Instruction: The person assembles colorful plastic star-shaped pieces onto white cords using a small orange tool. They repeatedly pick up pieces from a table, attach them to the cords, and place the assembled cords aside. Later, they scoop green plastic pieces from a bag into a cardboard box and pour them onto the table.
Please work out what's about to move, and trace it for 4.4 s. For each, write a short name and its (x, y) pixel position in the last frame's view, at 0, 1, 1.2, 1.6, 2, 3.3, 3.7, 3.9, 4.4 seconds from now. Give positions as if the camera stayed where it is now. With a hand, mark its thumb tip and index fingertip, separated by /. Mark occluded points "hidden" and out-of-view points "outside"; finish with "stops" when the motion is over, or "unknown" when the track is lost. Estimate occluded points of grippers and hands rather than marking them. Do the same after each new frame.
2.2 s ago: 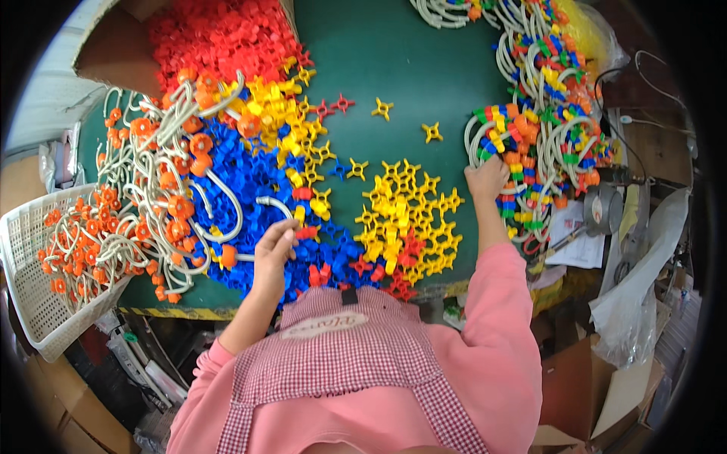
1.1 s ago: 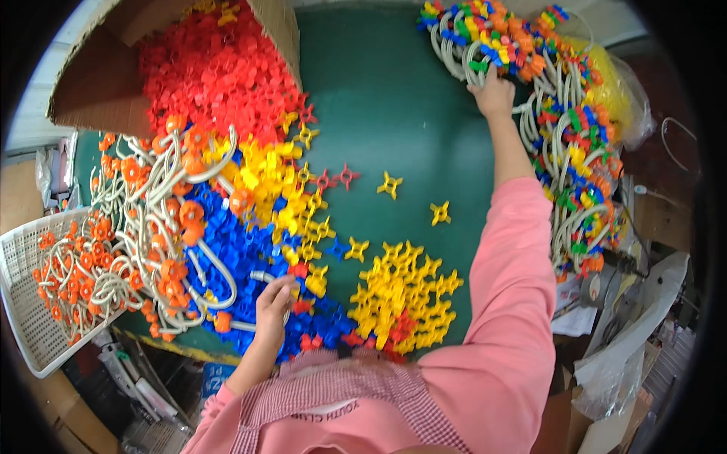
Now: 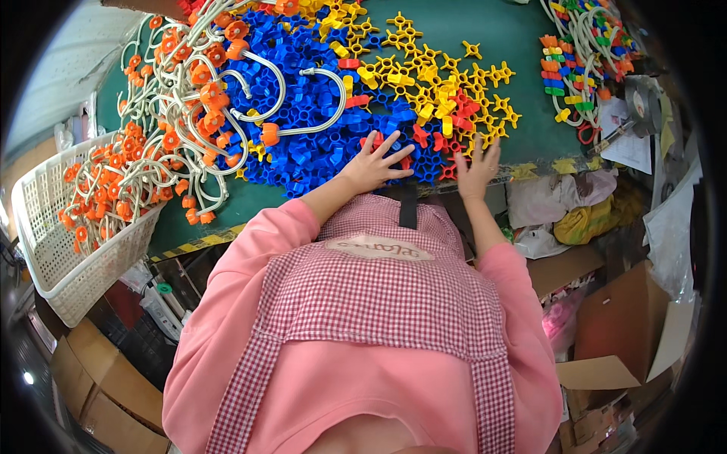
gray long-handled metal scoop: (642, 108) (642, 108) (642, 108) (642, 108) (638, 109) (540, 370) (527, 384) (527, 385) (504, 408)
left hand: (387, 178)/(415, 171) (358, 186)/(380, 171) (408, 200)/(427, 188) (613, 440)/outside unknown
right hand: (453, 151)/(474, 131) (422, 173)/(425, 147) (453, 166)/(462, 146) (573, 159)/(582, 151) (591, 131)/(597, 131) (494, 334)/(491, 334) (497, 344)/(493, 344) (497, 348)/(495, 350) (483, 382)/(479, 381)

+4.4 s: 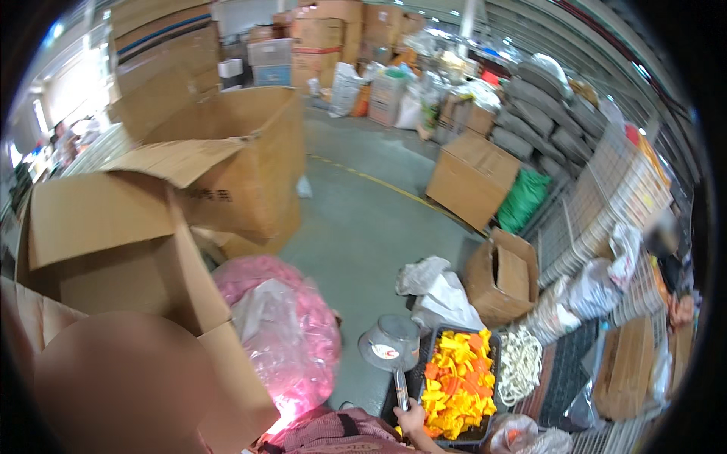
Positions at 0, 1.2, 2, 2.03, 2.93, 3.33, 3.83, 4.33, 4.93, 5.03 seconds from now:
gray long-handled metal scoop: (391, 345) (429, 191) (416, 192) (417, 188) (345, 103) (319, 93) (291, 76) (263, 108) (249, 127) (248, 132)
small open cardboard box: (501, 278) (505, 267) (508, 269) (511, 264) (403, 141) (336, 129) (309, 127) stops
left hand: (249, 240)/(259, 229) (423, 242)/(419, 244) (416, 229)/(416, 230) (417, 225)/(416, 227) (351, 145)/(350, 148) (330, 126)/(327, 131) (308, 105)/(299, 106) (270, 159)/(263, 162) (264, 151)/(268, 159) (264, 152)/(271, 158)
right hand: (395, 408)/(401, 404) (488, 282)/(496, 277) (538, 265)/(540, 261) (543, 258)/(545, 254) (436, 124)/(436, 121) (357, 123)/(363, 124) (297, 107)/(298, 110) (272, 123)/(260, 123) (259, 142)/(253, 143) (264, 149)/(258, 151)

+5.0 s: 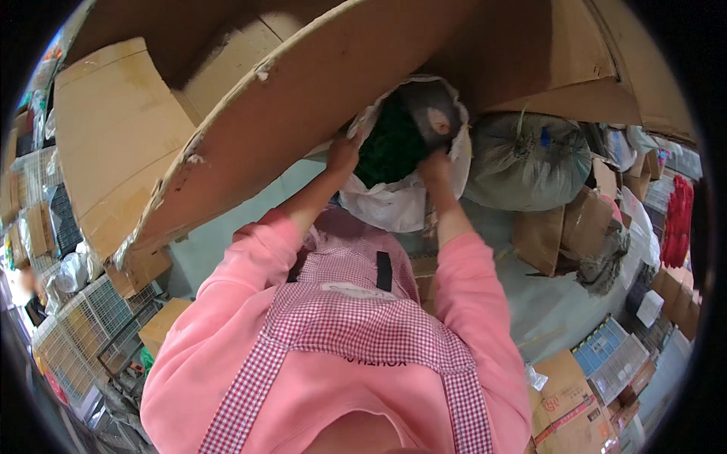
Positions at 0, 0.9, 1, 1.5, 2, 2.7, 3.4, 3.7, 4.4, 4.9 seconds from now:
gray long-handled metal scoop: (433, 117) (389, 188) (386, 184) (401, 193) (448, 326) (484, 281) (415, 157) (449, 164) (436, 186) (409, 198)
white sack of green pieces: (400, 157) (399, 176) (404, 176) (391, 157) (382, 165) (388, 164) (401, 167) (420, 169) (406, 183) (412, 188)
left hand: (360, 130)/(354, 145) (350, 175)/(339, 193) (360, 180)/(345, 193) (325, 146)/(317, 147) (320, 138)/(311, 138) (341, 158)/(326, 151) (351, 133)/(350, 134) (352, 161)/(351, 165) (343, 178)/(338, 181) (355, 179)/(352, 176)
right hand: (427, 163)/(436, 152) (401, 235)/(412, 237) (383, 224)/(395, 228) (386, 255)/(392, 257) (415, 332)/(411, 337) (442, 298)/(436, 303) (444, 202)/(455, 187) (465, 209)/(475, 203) (435, 229)/(444, 229) (404, 234)/(408, 242)

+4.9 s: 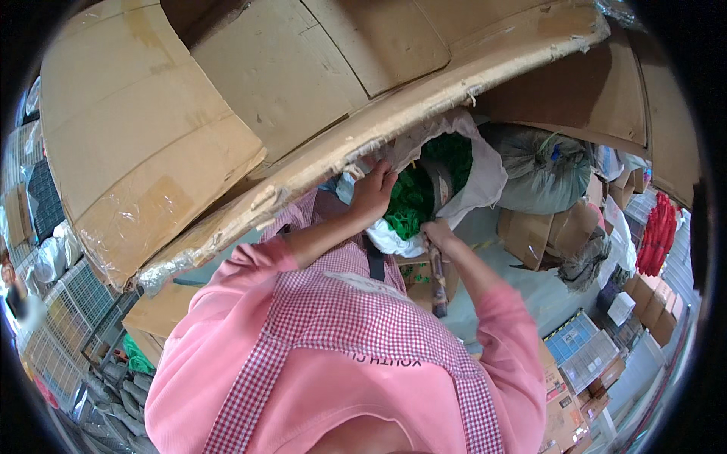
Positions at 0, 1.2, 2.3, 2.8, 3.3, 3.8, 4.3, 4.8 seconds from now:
gray long-handled metal scoop: (429, 191) (433, 180) (460, 324) (431, 168) (440, 144) (430, 139) (459, 158) (438, 141)
white sack of green pieces: (434, 182) (409, 164) (410, 164) (415, 163) (430, 158) (430, 160) (435, 158) (427, 159)
left hand: (394, 172)/(389, 167) (356, 132)/(353, 128) (362, 125)/(356, 118) (366, 131)/(361, 129) (385, 148)/(380, 147) (386, 152)/(384, 148) (366, 161)/(364, 158) (377, 155)/(373, 155)
right hand: (422, 225)/(425, 233) (418, 236)/(409, 235) (429, 324)/(428, 326) (418, 208)/(421, 213) (429, 179)/(438, 176) (420, 182)/(425, 173) (456, 192)/(460, 192) (423, 190)/(433, 182)

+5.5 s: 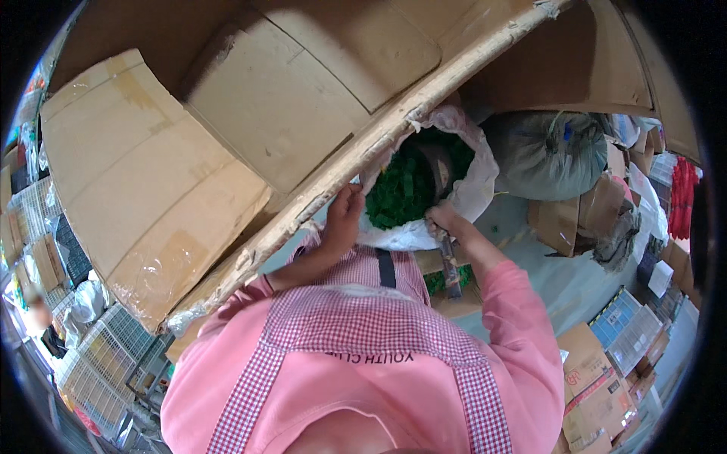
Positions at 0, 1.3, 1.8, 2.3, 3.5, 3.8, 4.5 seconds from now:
gray long-handled metal scoop: (426, 179) (410, 172) (435, 187) (493, 320) (424, 143) (435, 144) (419, 185)
white sack of green pieces: (426, 182) (410, 166) (403, 158) (394, 158) (416, 163) (425, 166) (439, 191)
left hand: (360, 194)/(362, 193) (343, 188)/(339, 174) (345, 176)/(339, 160) (350, 164)/(345, 147) (363, 178)/(364, 164) (371, 186)/(377, 172) (379, 192)/(383, 180)
right hand: (423, 217)/(426, 220) (417, 222)/(427, 225) (432, 251)/(441, 254) (463, 333)/(459, 341) (433, 184)/(443, 177) (445, 186)/(454, 179) (416, 219)/(421, 213)

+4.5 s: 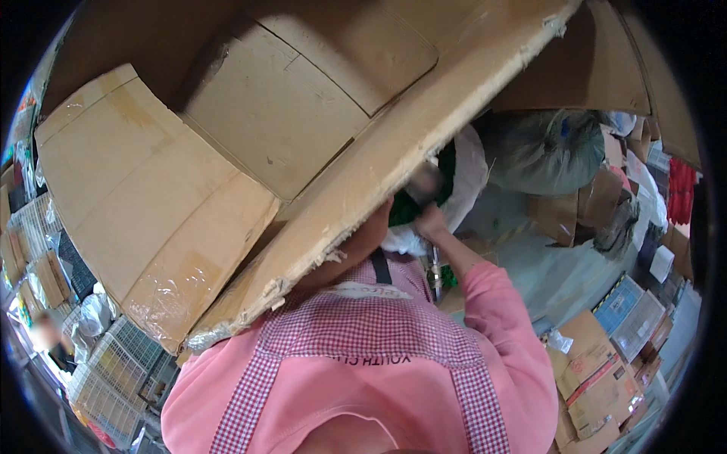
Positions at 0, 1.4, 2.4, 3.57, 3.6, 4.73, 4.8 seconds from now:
gray long-handled metal scoop: (423, 184) (443, 195) (465, 307) (428, 306) (430, 307) (418, 366) (425, 363)
small open cardboard box: (452, 278) (452, 278) (452, 278) (452, 278) (452, 278) (467, 302) (463, 302)
white sack of green pieces: (443, 191) (412, 185) (483, 242) stops
single green plastic piece: (492, 214) (492, 214) (492, 214) (478, 248) (473, 259) hidden hidden
left hand: (386, 196)/(390, 184) (345, 204)/(340, 181) (491, 266)/(496, 263) (482, 251)/(485, 251) (476, 260)/(478, 261) (451, 272)/(446, 262) (443, 272)/(437, 263)
right hand: (421, 218)/(425, 212) (443, 257)/(452, 268) (443, 316)/(448, 322) (428, 306)/(425, 309) (429, 307)/(425, 311) (404, 365)/(400, 366) (411, 363)/(407, 365)

